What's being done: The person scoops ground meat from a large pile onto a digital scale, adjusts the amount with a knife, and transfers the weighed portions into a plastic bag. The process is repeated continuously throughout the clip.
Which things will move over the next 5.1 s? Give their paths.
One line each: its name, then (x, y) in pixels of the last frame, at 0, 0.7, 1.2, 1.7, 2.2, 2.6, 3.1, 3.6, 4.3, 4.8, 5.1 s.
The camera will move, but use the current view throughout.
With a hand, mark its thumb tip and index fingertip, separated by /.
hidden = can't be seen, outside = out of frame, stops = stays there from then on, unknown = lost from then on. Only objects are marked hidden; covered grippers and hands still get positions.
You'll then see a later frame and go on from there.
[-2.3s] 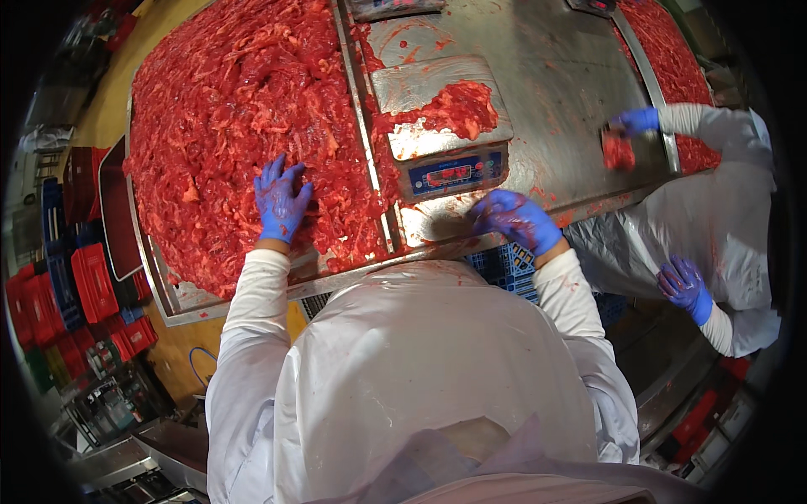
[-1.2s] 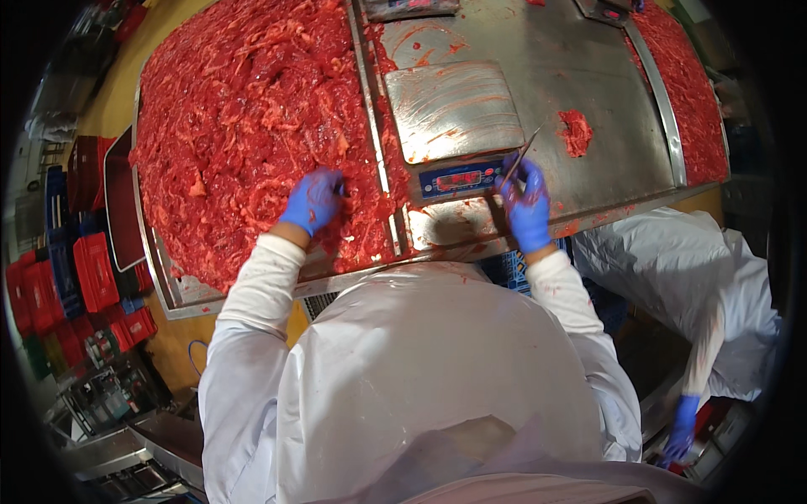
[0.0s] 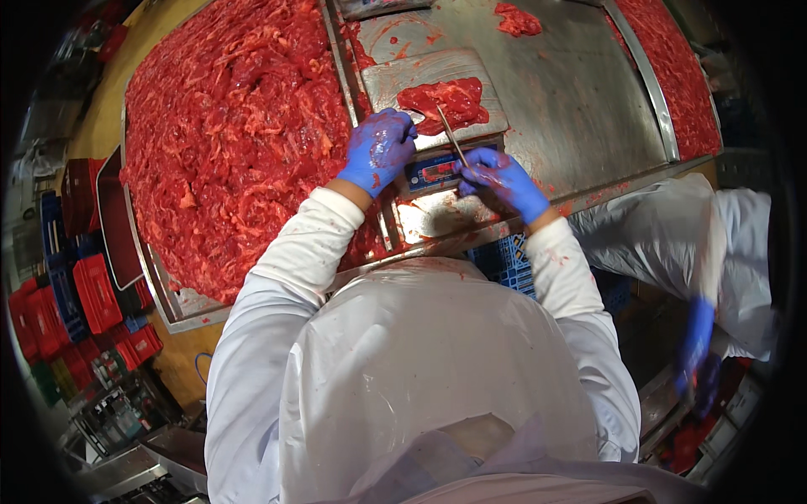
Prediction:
metal scissors: (453, 139) (414, 175) (482, 69) (511, 166) (486, 120) (487, 157) (508, 157) (457, 125) (441, 169) (395, 193) (414, 89)
portion of red meat: (445, 103) (445, 103) (519, 88) (550, 110) (550, 110) (550, 110) (550, 110) (550, 110) hidden hidden hidden
portion of red meat: hidden hidden hidden (447, 105) (434, 107) (434, 107) (434, 107) (444, 105) (443, 102) (449, 103) (467, 86)
left hand: (413, 138)/(406, 133) (359, 167)/(355, 161) (356, 224)/(354, 212) (414, 107)/(416, 81) (387, 119)/(379, 77) (361, 192)/(358, 184) (327, 122)/(318, 110) (398, 129)/(391, 115) (389, 131)/(381, 129) (357, 208)/(353, 202) (308, 183)/(300, 170)
right hand: (462, 168)/(456, 168) (425, 198)/(418, 195) (459, 83)/(480, 64) (494, 184)/(509, 167) (487, 138)/(489, 123) (477, 189)/(477, 176) (495, 185)/(497, 171) (462, 160)/(462, 153) (457, 177)/(442, 187) (407, 211)/(401, 203) (405, 106)/(416, 76)

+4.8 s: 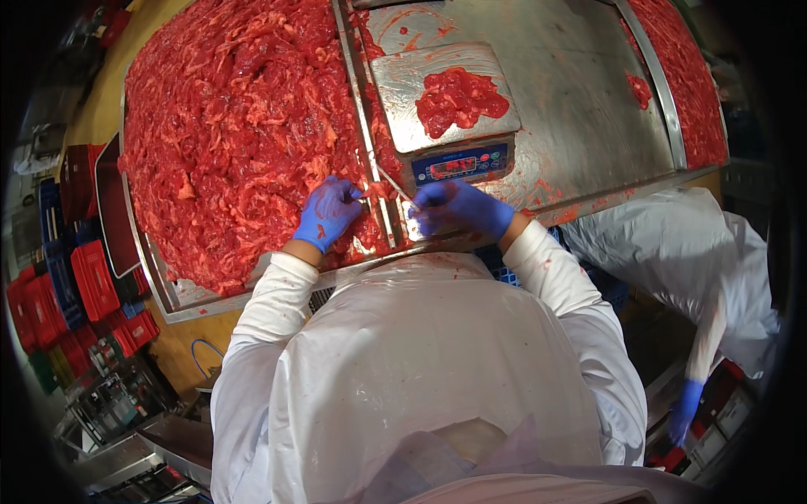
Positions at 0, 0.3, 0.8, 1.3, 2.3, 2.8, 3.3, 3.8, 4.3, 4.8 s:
metal scissors: (400, 190) (423, 82) (492, 175) (507, 183) (431, 138) (416, 170) (492, 109) (455, 160) (443, 151) (388, 209)
portion of red meat: (459, 100) (478, 83) (553, 101) (553, 101) (553, 101) (553, 101) hidden hidden hidden hidden
portion of red meat: hidden hidden (373, 186) (428, 88) (435, 88) (435, 88) (447, 85) (466, 105) (462, 104) (552, 112)
left hand: (360, 203)/(356, 196) (310, 176)/(302, 162) (368, 197)/(364, 183) (390, 88)/(387, 63) (407, 135)/(403, 132) (346, 146)/(343, 138) (412, 96)/(407, 55) (428, 141)/(422, 130) (410, 139)/(406, 132) (322, 181)/(306, 156)
right hand: (412, 209)/(405, 200) (413, 100)/(425, 69) (476, 198)/(492, 162) (494, 200)/(507, 178) (446, 170)/(438, 169) (427, 191)/(419, 187) (475, 147)/(474, 137) (466, 186)/(454, 186) (460, 171)/(446, 172) (412, 229)/(402, 223)

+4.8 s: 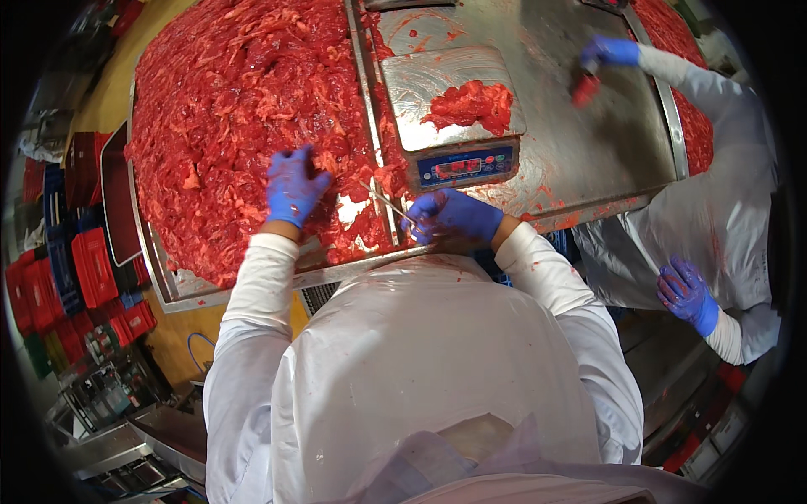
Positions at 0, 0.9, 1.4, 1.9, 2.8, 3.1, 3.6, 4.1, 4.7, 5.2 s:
metal scissors: (392, 207) (531, 163) (517, 176) (515, 176) (442, 159) (484, 194) (487, 96) (435, 91) (528, 103) (497, 191)
portion of red meat: hidden (455, 98) (431, 92) (441, 96) (438, 95) (438, 95) (461, 104) (484, 86) (563, 113) (563, 113)
left hand: (328, 177)/(313, 151) (455, 103)/(458, 86) (380, 261)/(379, 237) (427, 103)/(433, 86) (356, 161)/(351, 140) (333, 157)/(328, 140) (439, 116)/(452, 84) (325, 131)/(320, 118) (338, 202)/(334, 196) (347, 169)/(344, 159)
right hand: (415, 227)/(405, 221) (511, 180)/(523, 168) (498, 194)/(520, 173) (500, 195)/(518, 175) (466, 185)/(467, 169) (502, 214)/(499, 200) (466, 130)/(466, 119) (419, 113)/(435, 78) (500, 115)/(518, 109) (487, 206)/(502, 186)

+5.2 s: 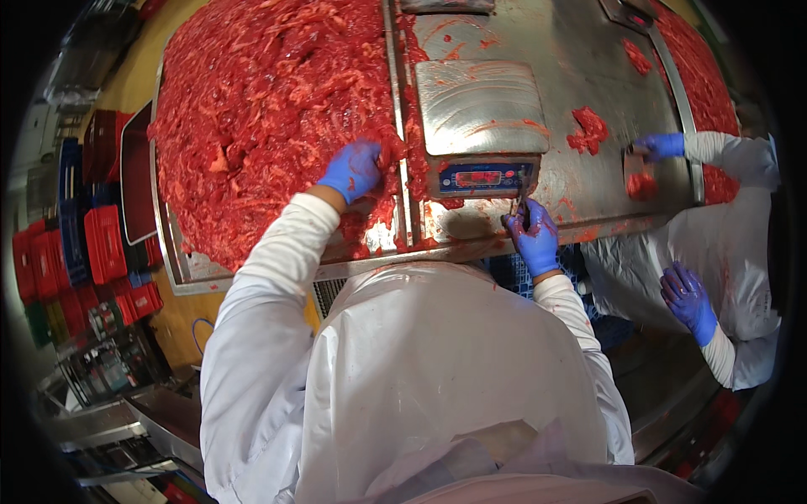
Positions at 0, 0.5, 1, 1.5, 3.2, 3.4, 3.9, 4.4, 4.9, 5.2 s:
metal scissors: (522, 199) (522, 200) (520, 194) (522, 195) (443, 198) (469, 215) (550, 126) (575, 177) (559, 174) (555, 162)
portion of red meat: (388, 151) (466, 82) (466, 82) (473, 88) (499, 114) stops
left hand: (380, 161)/(378, 151) (422, 98)/(417, 79) (434, 110)/(433, 97) (453, 120)/(453, 105) (417, 164)/(418, 143) (414, 206)/(419, 202) (425, 114)/(428, 96) (446, 164)/(454, 156) (424, 192)/(428, 186) (426, 108)/(434, 91)
right hand: (511, 213)/(528, 196) (509, 216)/(526, 196) (509, 216)/(525, 195) (510, 216)/(526, 194) (455, 222)/(451, 199) (479, 242)/(480, 222) (545, 136)/(548, 125) (549, 188)/(554, 180) (536, 198)/(541, 185) (535, 187)/(539, 174)

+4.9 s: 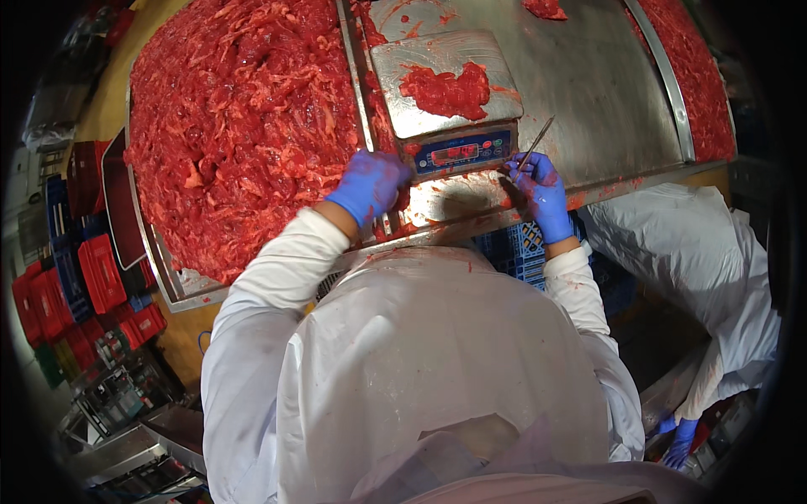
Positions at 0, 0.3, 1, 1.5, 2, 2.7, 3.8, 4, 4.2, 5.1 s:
metal scissors: (535, 145) (529, 133) (463, 138) (472, 138) (517, 137) (484, 125) (417, 203) (431, 160) (448, 162) (497, 147)
left hand: (395, 182)/(399, 175) (383, 96)/(390, 77) (367, 106)/(365, 70) (372, 234)/(370, 225) (398, 138)/(400, 128) (420, 164)/(421, 159) (353, 159)/(353, 155) (350, 163)/(350, 155) (376, 170)/(369, 147) (374, 111)/(369, 88)
right hand: (514, 173)/(518, 159) (510, 162)/(513, 148) (469, 162)/(467, 140) (478, 172)/(479, 156) (510, 163)/(510, 151) (487, 159)/(475, 144) (443, 225)/(444, 214) (449, 199)/(446, 190) (463, 199)/(455, 188) (477, 182)/(476, 165)

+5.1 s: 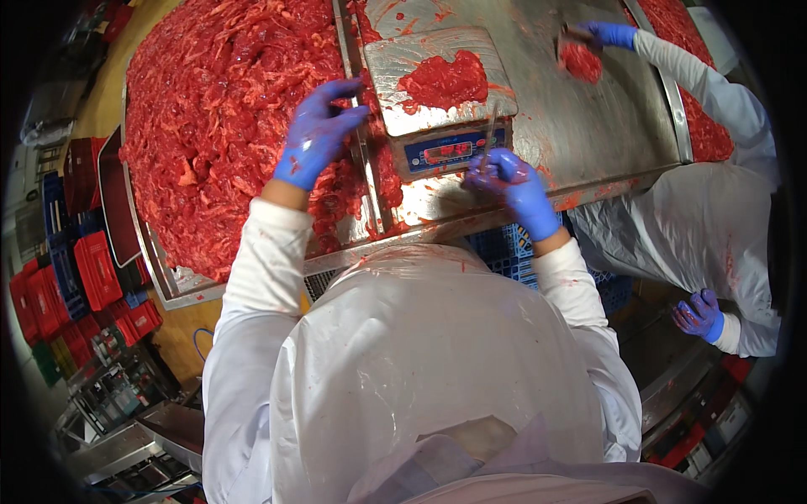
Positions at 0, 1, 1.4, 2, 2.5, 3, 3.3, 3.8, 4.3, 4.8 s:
metal scissors: (488, 145) (516, 151) (516, 157) (434, 101) (487, 116) (446, 131) (431, 120) (401, 80) (500, 185) (468, 114)
portion of red meat: hidden (416, 77) (444, 85) (444, 85) (449, 85) (439, 86) (438, 83) (427, 73) (449, 80) (449, 80)
left hand: (364, 110)/(358, 87) (416, 98)/(426, 73) (350, 147)/(346, 130) (334, 169)/(331, 154) (407, 113)/(406, 105) (392, 130)/(390, 122) (392, 136)/(393, 126) (383, 138)/(385, 129) (296, 128)/(287, 109) (362, 120)/(359, 98)
right hand: (468, 180)/(467, 163) (503, 172)/(522, 155) (502, 178)/(521, 161) (429, 147)/(431, 143) (493, 152)/(485, 147) (461, 146)/(452, 151) (437, 125)/(431, 130) (407, 96)/(404, 104) (524, 189)/(521, 177) (459, 152)/(461, 140)

